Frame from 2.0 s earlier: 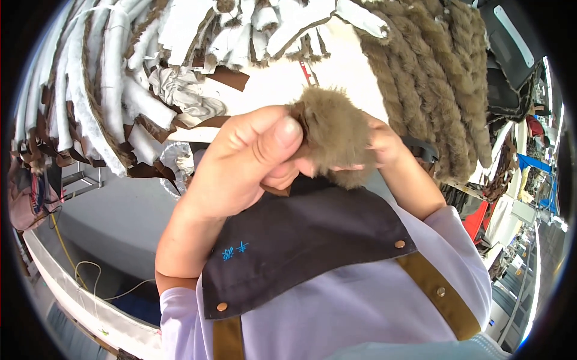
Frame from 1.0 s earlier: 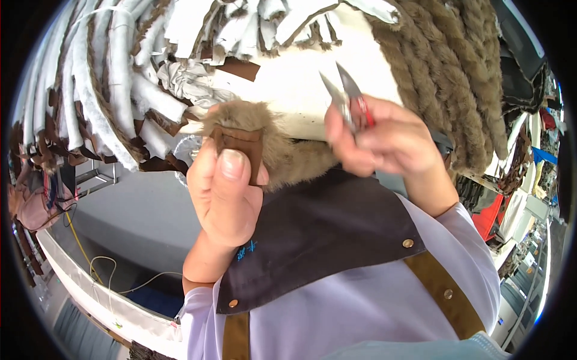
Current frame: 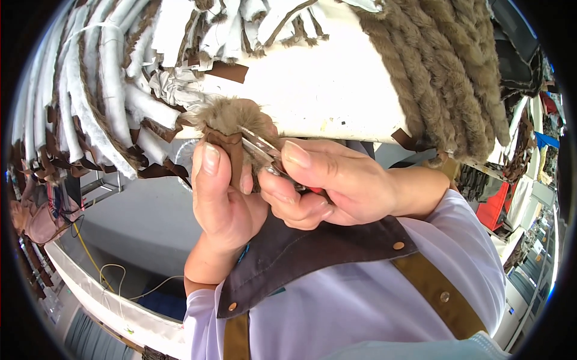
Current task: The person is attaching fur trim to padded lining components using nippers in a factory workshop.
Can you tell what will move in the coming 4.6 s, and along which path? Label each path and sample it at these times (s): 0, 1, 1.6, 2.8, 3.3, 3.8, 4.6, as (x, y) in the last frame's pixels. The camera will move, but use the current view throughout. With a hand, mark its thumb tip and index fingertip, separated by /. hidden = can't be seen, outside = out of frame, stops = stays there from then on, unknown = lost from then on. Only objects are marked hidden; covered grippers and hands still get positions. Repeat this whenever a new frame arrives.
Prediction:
red-handled thread nippers: (273, 159) (266, 158) (300, 95) (302, 168) (301, 160) (281, 140) (339, 102)
brown fur trim strip: (242, 126) (255, 116) (280, 122) (265, 107) (259, 110) (263, 112) (305, 139)
brown fabric ribbon: (227, 151) (245, 150) (237, 131) (275, 149) (276, 154) (278, 151) (268, 157)
left hand: (187, 152)/(226, 184) (206, 131)/(239, 124) (242, 142)/(214, 134) (255, 140)/(267, 132) (263, 144)/(258, 135) (264, 139)/(262, 139) (274, 148)/(271, 147)
right hand: (289, 140)/(281, 202) (308, 132)/(311, 181) (266, 137)/(283, 113) (335, 145)/(329, 197) (327, 134)/(338, 191) (294, 138)/(306, 170) (292, 144)/(331, 127)

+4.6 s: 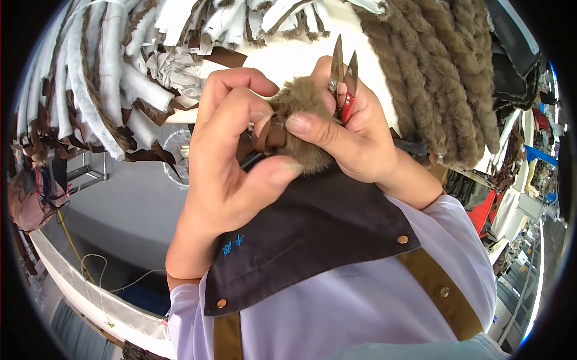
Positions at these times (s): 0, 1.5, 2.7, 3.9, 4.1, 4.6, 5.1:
red-handled thread nippers: (343, 85) (291, 139) (369, 31) (339, 81) stops
brown fur trim strip: (305, 121) (263, 94) (289, 60) hidden hidden hidden hidden
brown fabric ribbon: (266, 137) (264, 134) hidden (258, 165) (257, 170) (232, 157) (223, 161)
left hand: (274, 126)/(269, 127) (243, 123)/(276, 89) (269, 101)/(260, 90) (287, 172)/(268, 151) (268, 182)/(252, 162) (194, 191)/(189, 183) unknown
right hand: (291, 125)/(331, 114) (309, 118)/(309, 175) (341, 47)/(344, 32) (414, 125)/(423, 95) (277, 170)/(273, 155) (297, 122)/(299, 119) (277, 146)/(274, 134)

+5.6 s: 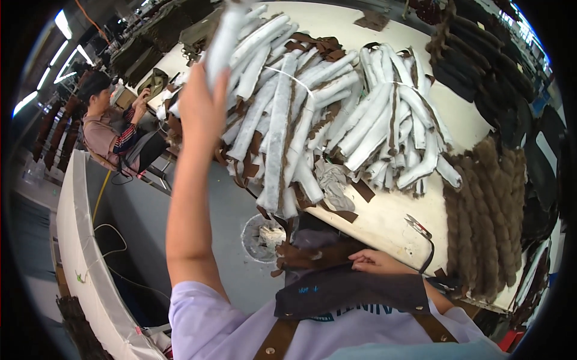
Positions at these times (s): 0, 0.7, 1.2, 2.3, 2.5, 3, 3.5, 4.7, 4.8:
fur trim strip with white padded lining: (221, 49) (416, 201) (424, 219) (325, 277) (306, 258) (266, 240) (322, 264) (283, 250) (285, 256)
brown fabric ribbon: hidden hidden (375, 265) (255, 236) hidden hidden hidden hidden hidden
left hand: (232, 77)/(218, 75) (352, 249)/(352, 260) (370, 272)/(358, 285) (228, 211)/(236, 223) (224, 184)/(237, 186) (207, 173)/(216, 170) (283, 246)/(276, 233) (220, 205)/(226, 204) (221, 202)/(225, 201)
right hand: (361, 263)/(355, 254) (447, 159)/(449, 154) (478, 148)/(470, 155) (365, 295)/(364, 290) (312, 285)/(315, 281) (286, 284)/(297, 289) (353, 299)/(357, 284) (287, 282)/(299, 286) (298, 289)/(308, 293)

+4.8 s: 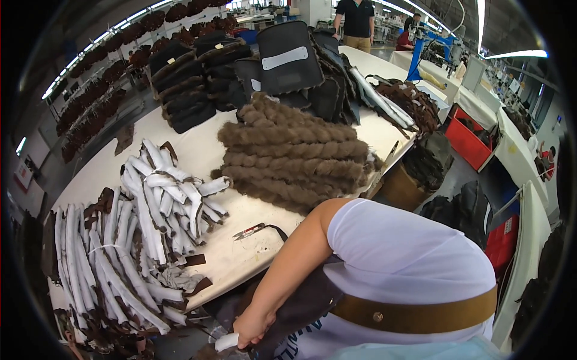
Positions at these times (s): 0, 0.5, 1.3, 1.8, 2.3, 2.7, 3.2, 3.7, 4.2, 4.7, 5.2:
red-handled thread nippers: (250, 231) (250, 231) (250, 231) (250, 231) (250, 231) (250, 231) (250, 231) (250, 231) (236, 236) (234, 242) (230, 249)
fur trim strip with white padded lining: (227, 342) (245, 317) (215, 345) (217, 344) (243, 298) (253, 282) (253, 261) (253, 279) (238, 273) (223, 270) (224, 277)
brown fabric ribbon: hidden hidden hidden (171, 337) (168, 333) (218, 284) (206, 290) (215, 292) (226, 293) (203, 269) (217, 293)
left hand: (169, 356)/(171, 353) (248, 322)/(228, 320) (173, 358)/(171, 358) (171, 330)/(160, 330) (178, 320)/(172, 318) (240, 285)/(230, 269) (187, 308)/(177, 300) (222, 282)/(222, 287) (233, 291)/(217, 286) (218, 270)/(215, 281) (206, 287)/(226, 279)
right hand: (240, 349)/(250, 344) (254, 330)/(262, 315) (261, 324)/(275, 321) (260, 343)/(240, 336) (323, 258)/(320, 248) (260, 296)/(249, 274) (280, 251)/(264, 235) (290, 269)/(274, 263) (240, 247)/(235, 243) (225, 280)/(221, 262) (228, 262)/(231, 259)

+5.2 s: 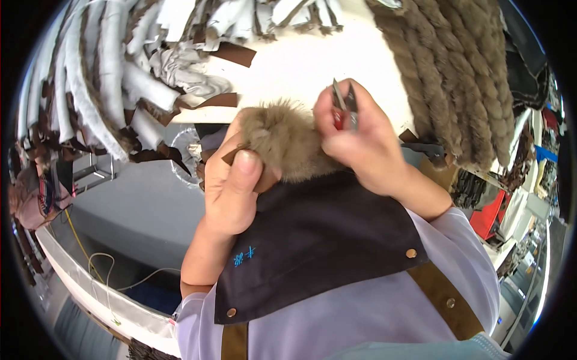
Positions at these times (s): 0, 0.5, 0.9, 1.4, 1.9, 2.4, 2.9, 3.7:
red-handled thread nippers: (344, 108) (298, 172) (302, 170) (302, 160) (312, 168) (311, 164) (367, 139) (361, 170)
fur trim strip with white padded lining: (284, 142) (272, 126) (275, 124) (286, 136) (297, 143) (298, 142) (315, 148) (295, 134)
brown fabric ribbon: (248, 166) (251, 162) (260, 159) (286, 170) (290, 170) (288, 168) (292, 176) (289, 167)
left hand: (236, 150)/(278, 139) (268, 159)/(270, 133) (284, 163)/(278, 139) (294, 169)/(281, 152) (298, 175)/(290, 161) (300, 174)/(299, 161) (291, 155)/(322, 144) (279, 149)/(299, 154)
right hand: (324, 135)/(322, 119) (311, 154)/(303, 210) (316, 148)/(301, 202) (315, 157)/(324, 193) (321, 163)/(329, 202) (322, 159)/(331, 200) (331, 192)/(348, 131) (369, 149)/(337, 196)

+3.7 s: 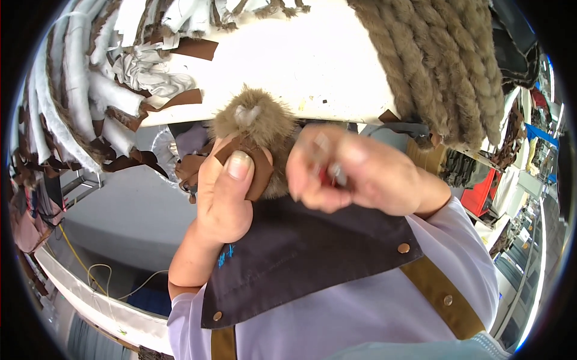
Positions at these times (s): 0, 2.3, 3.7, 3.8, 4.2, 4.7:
red-handled thread nippers: (328, 164) (430, 16) (337, 54) stops
fur trim strip with white padded lining: (257, 128) (390, 65) (351, 143) (399, 161) (499, 32) hidden
brown fabric ribbon: (252, 164) hidden hidden hidden (166, 148) (291, 178)
left hand: (237, 147)/(265, 149) (36, 258)/(34, 250) (186, 3)/(190, 35) (143, 11)/(154, 39) (98, 105)/(112, 129) (283, 177)/(274, 134)
right hand: (335, 139)/(305, 194) (413, 14)/(420, 11) (366, 170)/(364, 137) (416, 179)/(413, 143) (504, 79)/(509, 63) (383, 169)/(379, 101)

